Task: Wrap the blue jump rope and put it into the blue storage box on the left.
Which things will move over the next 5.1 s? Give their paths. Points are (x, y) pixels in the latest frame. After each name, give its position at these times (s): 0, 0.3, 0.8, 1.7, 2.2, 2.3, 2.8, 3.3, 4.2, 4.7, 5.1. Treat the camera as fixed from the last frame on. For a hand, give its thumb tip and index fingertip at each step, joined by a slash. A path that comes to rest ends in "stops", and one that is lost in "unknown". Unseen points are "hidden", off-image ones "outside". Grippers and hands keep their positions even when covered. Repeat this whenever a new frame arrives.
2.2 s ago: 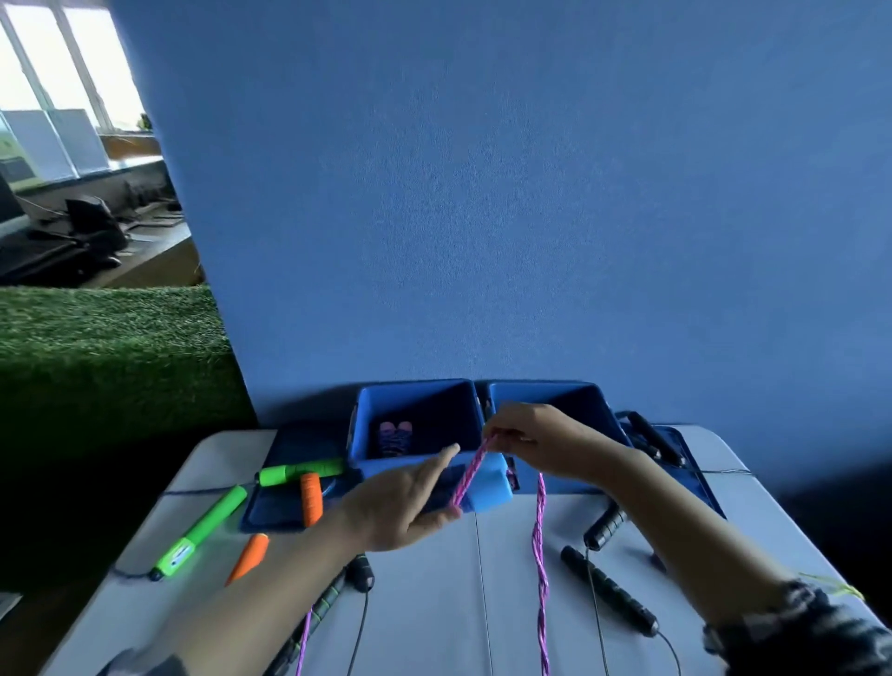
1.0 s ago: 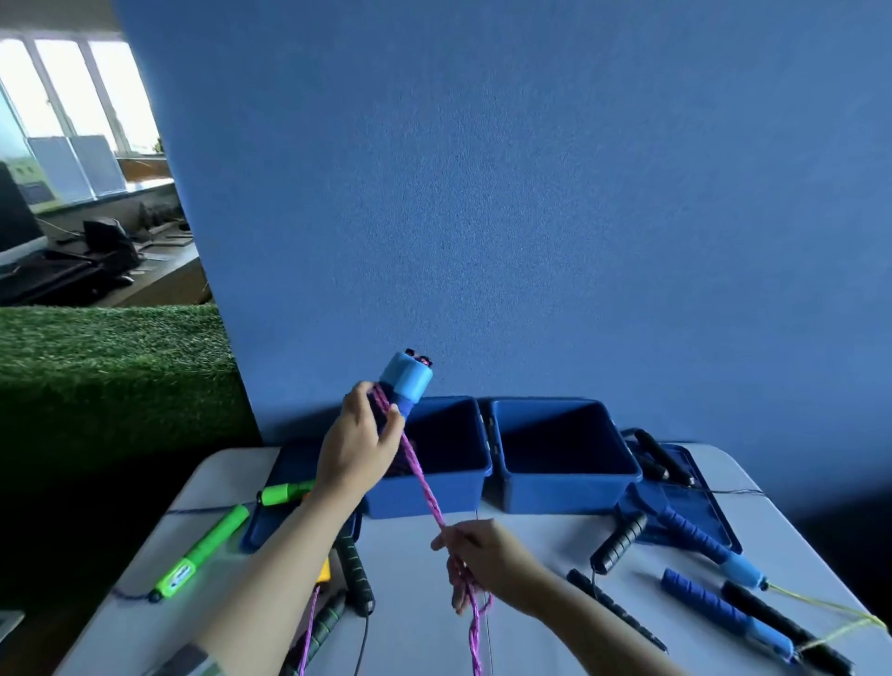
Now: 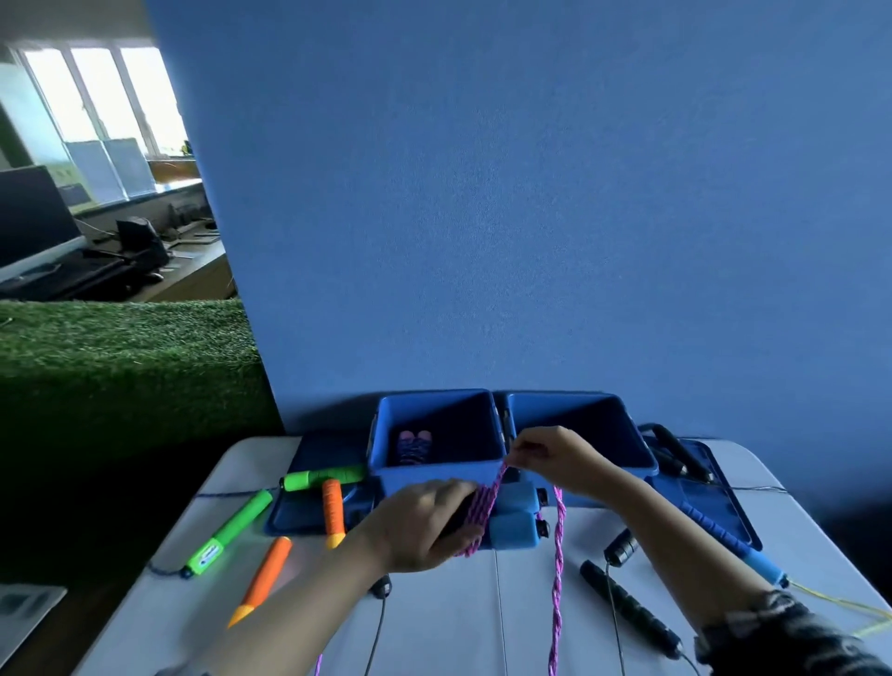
blue-handled jump rope with pink cord: (481, 517) (469, 475) (404, 410) (480, 533) (449, 452) (439, 444) (413, 463) (454, 523) (454, 484) (431, 514) (474, 564)
left hand: (480, 520)/(476, 484) (484, 497)/(470, 434) (414, 414)/(393, 390) (477, 534)/(488, 488) (465, 469)/(441, 413) (461, 459)/(430, 410) (431, 481)/(405, 441) (465, 551)/(460, 484) (474, 510)/(455, 443) (444, 532)/(418, 470) (483, 598)/(475, 516)
right hand: (504, 461)/(510, 462) (516, 483)/(518, 488) (466, 512)/(464, 552) (508, 466)/(510, 481) (497, 494)/(489, 512) (489, 497)/(483, 520) (471, 543)/(478, 570) (491, 511)/(498, 529) (486, 536)/(477, 544) (481, 588)/(495, 605) (505, 538)/(521, 555)

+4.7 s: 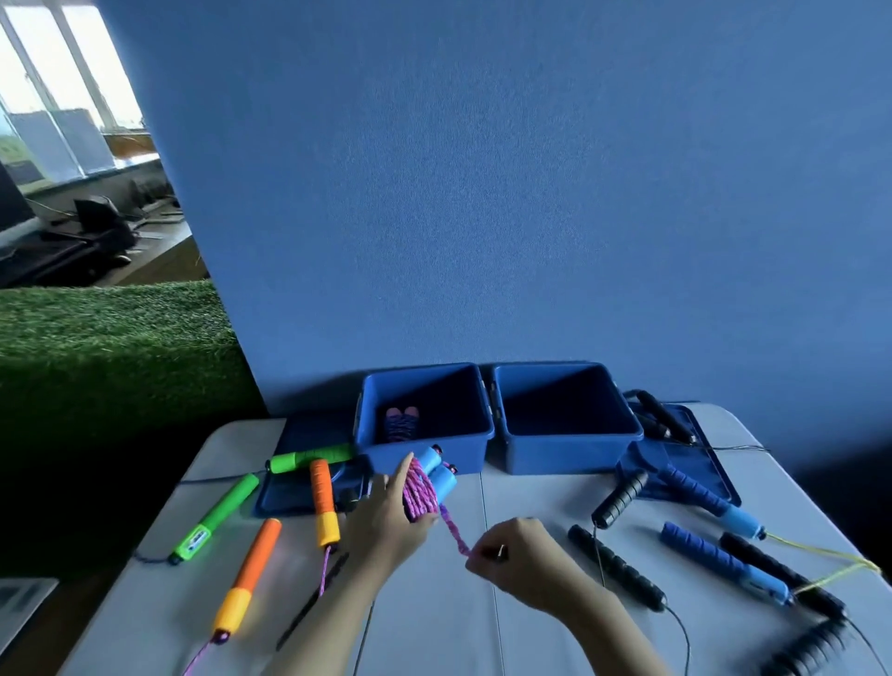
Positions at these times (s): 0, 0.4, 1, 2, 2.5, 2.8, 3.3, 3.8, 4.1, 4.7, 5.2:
blue-handled jump rope with pink cord: (420, 489) (463, 536) (497, 555) (517, 565) (519, 567) (519, 567) (507, 574) (509, 580) (508, 569) (517, 557) (517, 551)
left hand: (433, 506)/(404, 447) (474, 567)/(463, 489) (532, 573)/(504, 507) (530, 555)/(518, 510) (518, 549)/(520, 503) (510, 545)/(516, 496) (502, 549)/(514, 514) (501, 550)/(512, 513) (503, 543)/(502, 511) (511, 544)/(507, 524) (506, 546)/(510, 517)
right hand: (471, 559)/(486, 575) (494, 509)/(510, 525) (509, 507)/(501, 506) (518, 512)/(517, 523) (532, 513)/(530, 525) (535, 510)/(535, 529) (532, 530)/(534, 530) (550, 535)/(525, 533) (543, 531)/(523, 523) (525, 523)/(526, 526) (526, 519)/(527, 518)

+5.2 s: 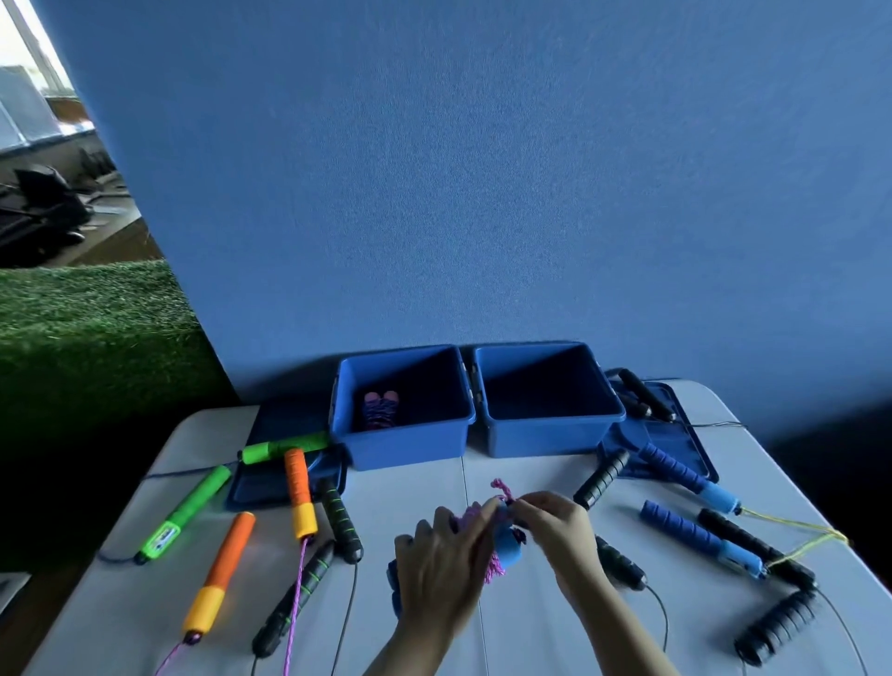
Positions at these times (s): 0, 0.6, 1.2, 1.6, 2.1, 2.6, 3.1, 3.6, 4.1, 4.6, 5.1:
blue-handled jump rope with pink cord: (499, 544) (489, 544) (480, 552) (470, 550) (470, 561) (469, 547) (461, 522) (468, 519) (442, 488) (419, 382) (414, 409)
left hand: (488, 539)/(491, 508) (487, 527)/(481, 496) (477, 538)/(464, 497) (471, 530)/(457, 501) (452, 534)/(457, 516) (451, 505)/(464, 499) (443, 471)/(435, 456) (449, 480)/(442, 455) (432, 450)/(421, 424) (370, 399)/(367, 378) (366, 408)/(358, 388)
right hand: (508, 511)/(508, 509) (513, 517)/(503, 512) (500, 529)/(493, 525) (492, 526)/(486, 519) (475, 536)/(481, 545) (477, 531)/(485, 500) (458, 650)/(485, 466) (470, 625)/(489, 463) (441, 572)/(465, 430) (418, 427)/(426, 354) (410, 439)/(417, 389)

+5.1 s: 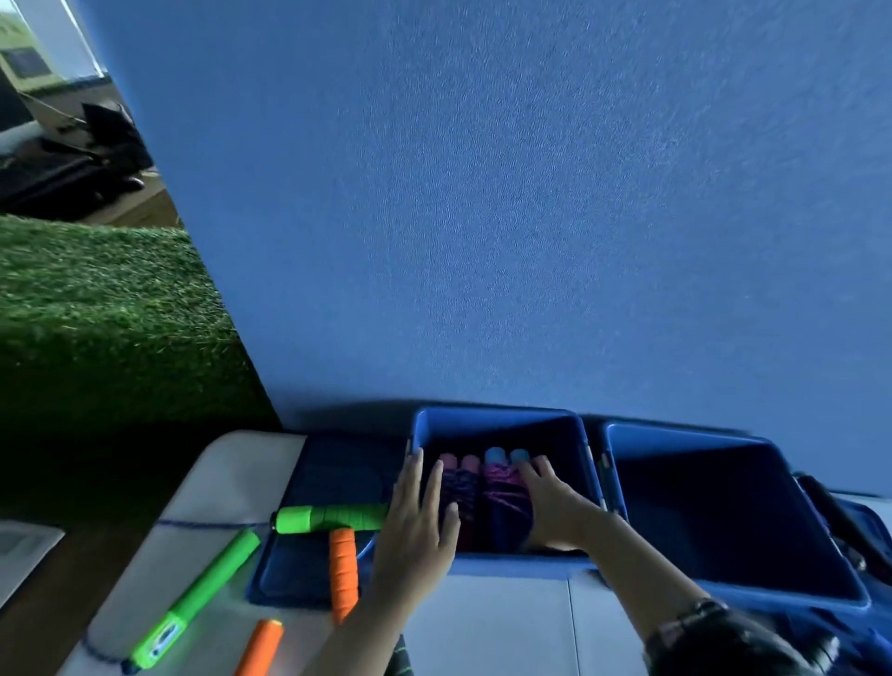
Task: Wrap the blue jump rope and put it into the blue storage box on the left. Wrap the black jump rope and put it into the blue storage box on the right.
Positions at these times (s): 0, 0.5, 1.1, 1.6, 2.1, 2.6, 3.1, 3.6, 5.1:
black jump rope with green-striped handles: (399, 658) (399, 658) (399, 658) (399, 658) outside outside outside outside outside
left hand: (450, 503)/(439, 463) (451, 500)/(442, 464) (380, 647)/(379, 608) outside outside outside outside outside outside
right hand: (505, 552)/(514, 464) (509, 521)/(507, 462) (481, 605)/(479, 565) outside outside outside outside outside outside

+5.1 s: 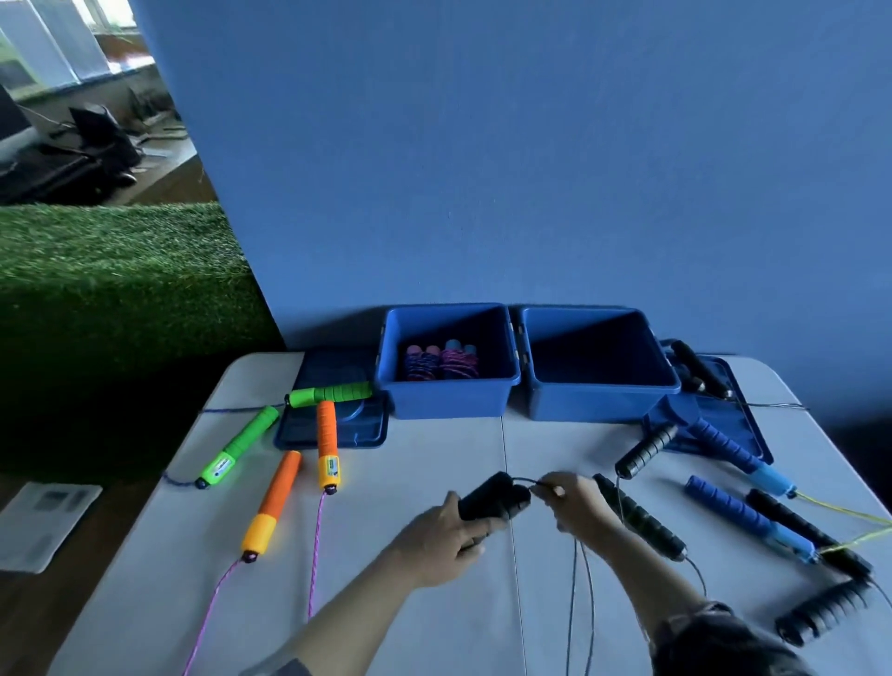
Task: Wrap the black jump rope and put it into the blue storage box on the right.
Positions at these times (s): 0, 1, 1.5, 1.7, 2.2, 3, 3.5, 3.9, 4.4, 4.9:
black jump rope with green-striped handles: (481, 506) (460, 309) (366, 299) (371, 305) (422, 327) (489, 354) (409, 292) (425, 340) (470, 413) (394, 341)
left hand: (484, 543)/(507, 523) (478, 310)/(489, 285) (386, 309)/(396, 287) (387, 324)/(403, 301) (422, 347)/(428, 293) (476, 361)/(484, 321) (387, 284)/(384, 291) (411, 339)/(407, 335) (452, 410)/(457, 390) (372, 339)/(365, 327)
right hand: (535, 492)/(542, 507) (493, 392)/(479, 418) (514, 442)/(534, 469) (513, 417)/(529, 435) (546, 346)/(549, 358) (521, 392)/(524, 412) (466, 439)/(461, 461) (474, 404)/(480, 423) (498, 373)/(495, 373) (495, 424)/(503, 442)

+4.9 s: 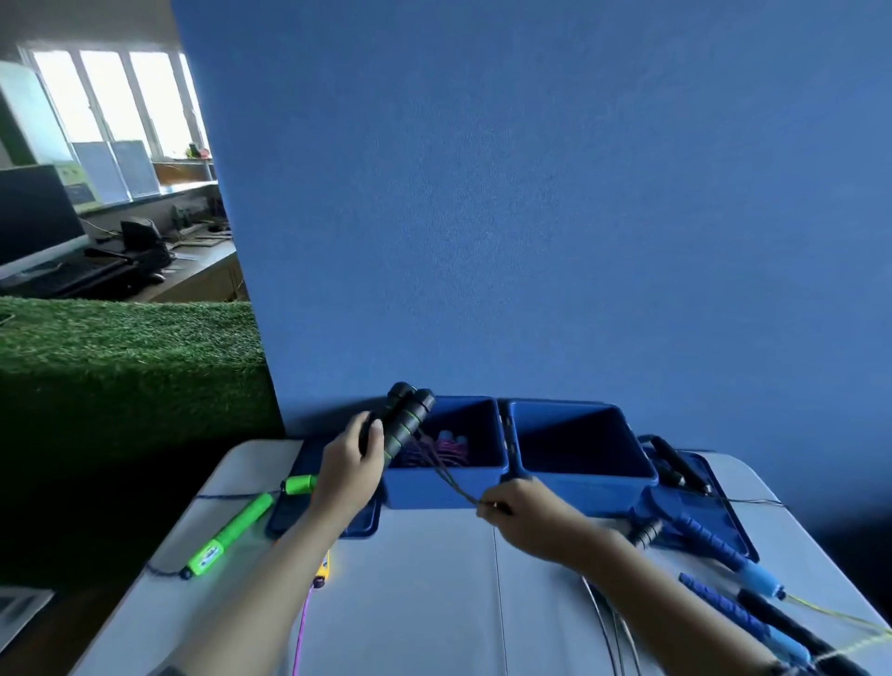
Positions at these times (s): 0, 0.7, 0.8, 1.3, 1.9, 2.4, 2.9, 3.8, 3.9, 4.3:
black jump rope with green-striped handles: (393, 426) (404, 421) (406, 422) (417, 431) (440, 459) (482, 526) (456, 454) (424, 450) (438, 489) (487, 572)
left hand: (376, 422)/(370, 412) (383, 419)/(382, 409) (385, 421)/(383, 411) (398, 425)/(396, 423) (422, 460)/(425, 445) (485, 550)/(484, 484) (451, 470)/(439, 424) (422, 457)/(403, 419) (432, 491)/(427, 446) (474, 580)/(485, 523)
right hand: (482, 502)/(490, 520) (484, 539)/(468, 552) (467, 529)/(460, 539) (455, 530)/(448, 542) (476, 485)/(471, 505) (500, 479)/(494, 474) (487, 495)/(474, 504) (462, 577)/(454, 599) (475, 543)/(475, 560) (498, 493)/(501, 506)

